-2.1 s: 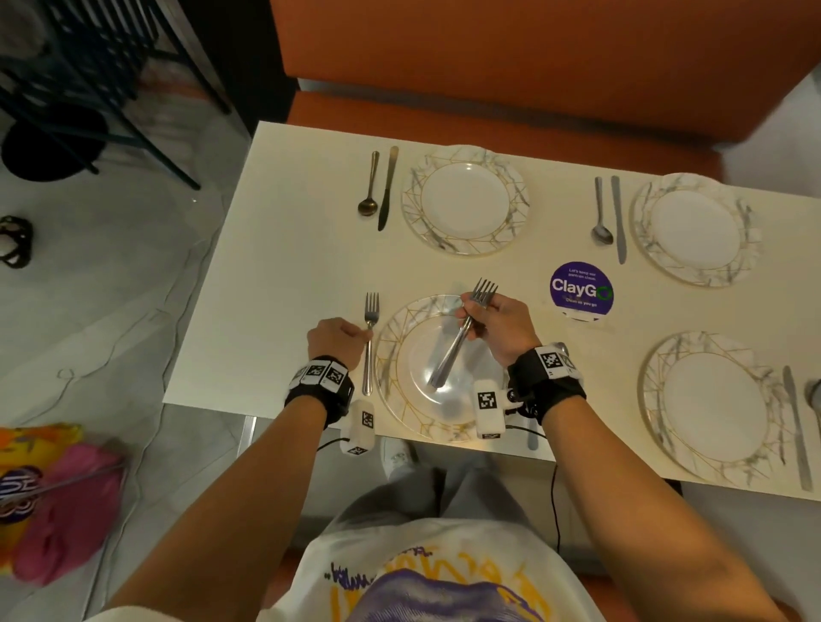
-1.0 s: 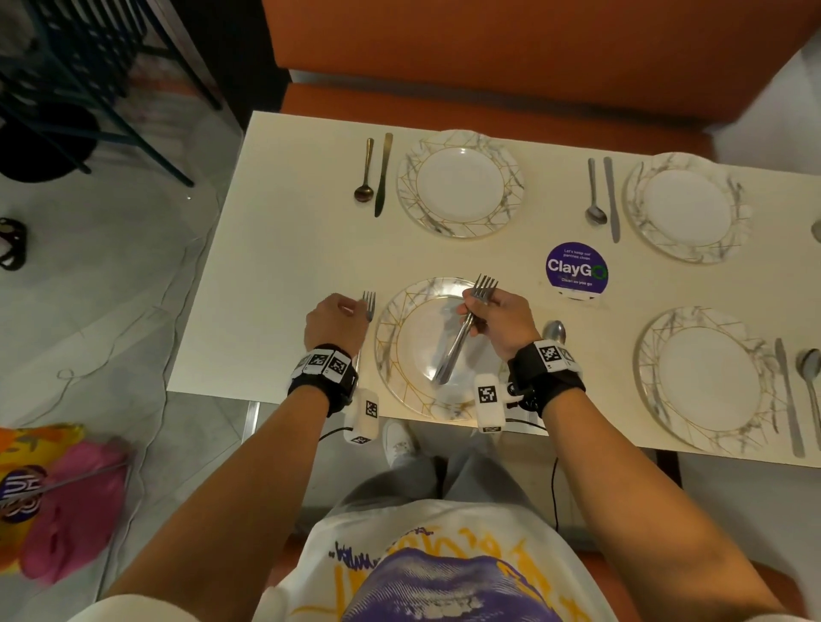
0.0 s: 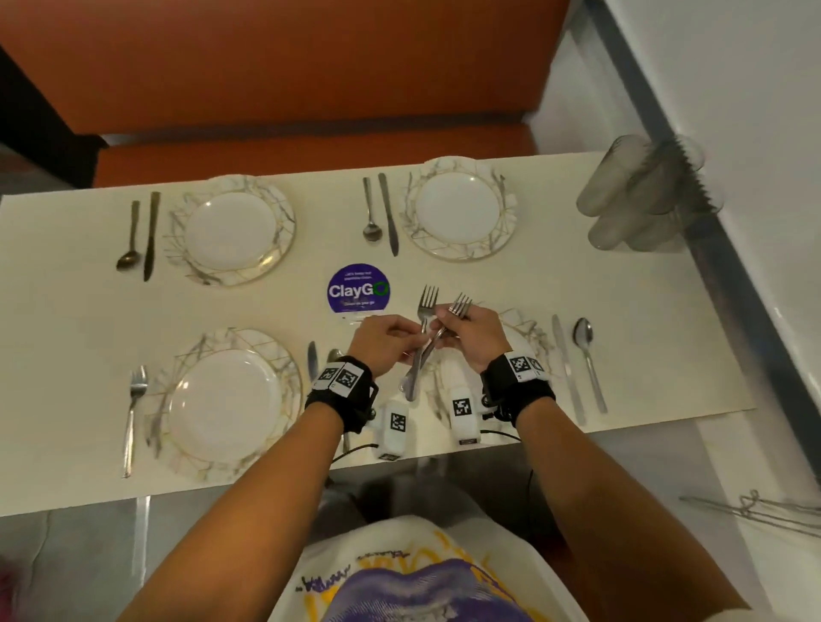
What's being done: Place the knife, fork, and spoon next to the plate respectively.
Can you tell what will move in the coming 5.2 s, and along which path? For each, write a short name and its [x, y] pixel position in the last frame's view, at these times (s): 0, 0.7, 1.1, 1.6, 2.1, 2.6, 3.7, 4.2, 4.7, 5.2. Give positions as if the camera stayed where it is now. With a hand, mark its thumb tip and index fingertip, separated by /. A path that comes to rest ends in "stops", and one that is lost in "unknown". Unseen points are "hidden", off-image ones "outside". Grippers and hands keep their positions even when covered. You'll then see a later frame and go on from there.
silver fork: [422, 336] [412, 379] stops
silver fork: [437, 337] [458, 348] [463, 354] [462, 353] [445, 308] [376, 277] [471, 218] [528, 215] [527, 204] [526, 196]
silver fork: [437, 337] [457, 348] [462, 354] [461, 353] [445, 309] [370, 276] [442, 241] [424, 256] [415, 259] [410, 264]
left hand: [423, 341]/[416, 336] [403, 373]/[406, 376] [401, 376]/[406, 378] [404, 373]/[403, 377] [442, 330]/[443, 329] [365, 275]/[357, 263] [440, 223]/[439, 219] [423, 238]/[421, 235] [414, 241]/[413, 238] [408, 245]/[408, 243]
right hand: [436, 312]/[431, 314] [454, 318]/[450, 321] [458, 321]/[454, 326] [456, 323]/[452, 328] [439, 282]/[437, 282] [406, 282]/[407, 277] [471, 226]/[468, 230] [535, 230]/[528, 219] [534, 214]/[528, 213] [536, 205]/[529, 205]

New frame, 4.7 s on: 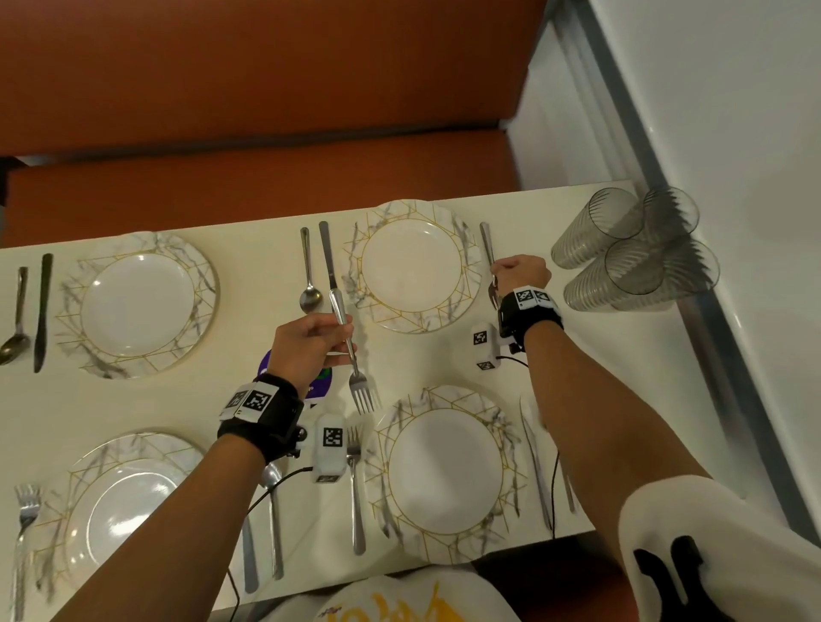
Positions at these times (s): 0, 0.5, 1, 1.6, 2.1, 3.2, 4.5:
silver fork: [491, 264] [491, 254] [489, 245] [490, 251] stops
silver fork: [351, 353] [346, 358] [338, 355] [188, 385] [147, 365] [234, 288] [230, 290]
left hand: [349, 332]/[350, 325] [343, 337]/[344, 330] [328, 337]/[336, 327] [187, 373]/[189, 371] [143, 381]/[151, 376] [154, 398]/[163, 393] [195, 378]/[205, 376]
right hand: [501, 271]/[494, 269] [503, 261]/[495, 260] [479, 252]/[473, 254] [199, 341]/[201, 351] [143, 360]/[150, 358] [233, 285]/[242, 285] [280, 328]/[268, 324]

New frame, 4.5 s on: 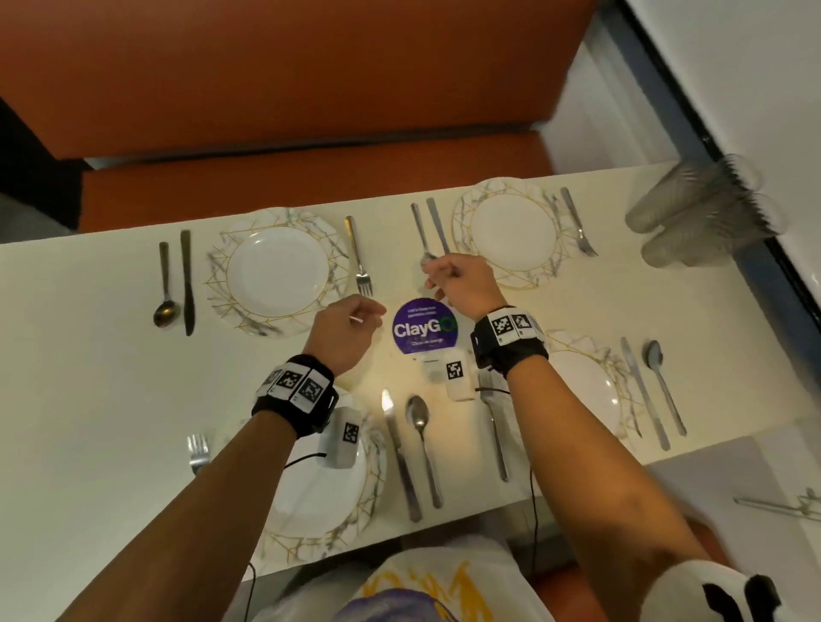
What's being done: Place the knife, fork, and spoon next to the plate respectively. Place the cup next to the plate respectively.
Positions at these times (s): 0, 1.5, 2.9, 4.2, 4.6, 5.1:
ribbed clear cup: [684, 239] [668, 229] [319, 303] [223, 340] [222, 353] [222, 353]
ribbed clear cup: [731, 233] [705, 228] [411, 307] [355, 356] stops
left hand: [373, 318]/[383, 315] [702, 241]/[738, 203] [353, 324]/[305, 278] [242, 365]/[176, 327] [264, 342]/[174, 296] [508, 296]/[502, 277]
right hand: [438, 274]/[426, 272] [752, 236]/[771, 195] [411, 334]/[414, 273] [340, 386]/[351, 325] [356, 356]/[375, 307] [563, 294]/[558, 286]

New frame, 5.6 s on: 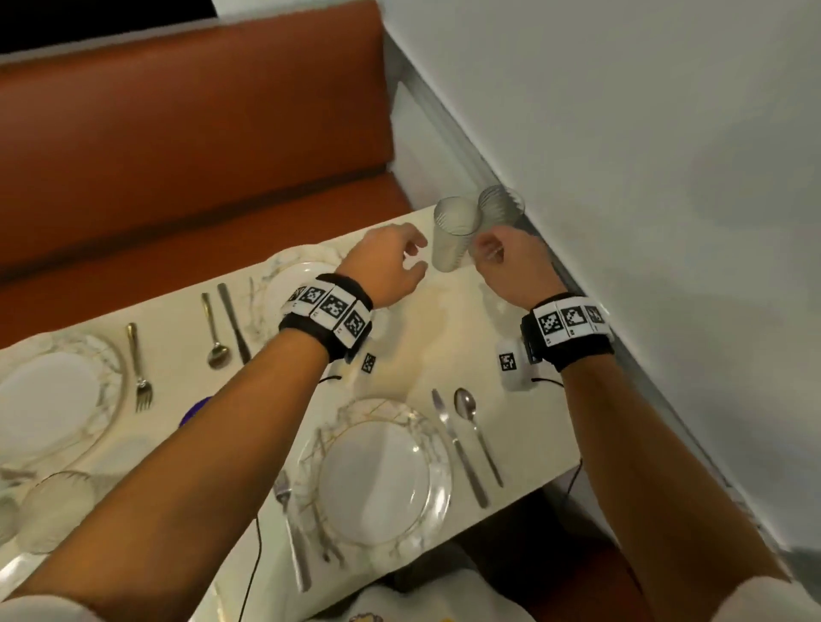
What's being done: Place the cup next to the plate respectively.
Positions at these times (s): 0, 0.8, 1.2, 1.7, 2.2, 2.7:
ribbed clear cup: [453, 232] [450, 237] [366, 279] [286, 355] [282, 369] [281, 365]
ribbed clear cup: [496, 218] [483, 225] [452, 256] [390, 332] [404, 343] [411, 348]
left hand: [424, 269]/[422, 251] [467, 250]/[452, 201] [390, 285]/[355, 242] [293, 379]/[258, 327] [283, 403]/[250, 350] [287, 397]/[243, 349]
right hand: [481, 257]/[473, 249] [489, 243]/[487, 185] [452, 263]/[465, 213] [368, 359]/[381, 302] [381, 384]/[393, 324] [394, 390]/[401, 329]

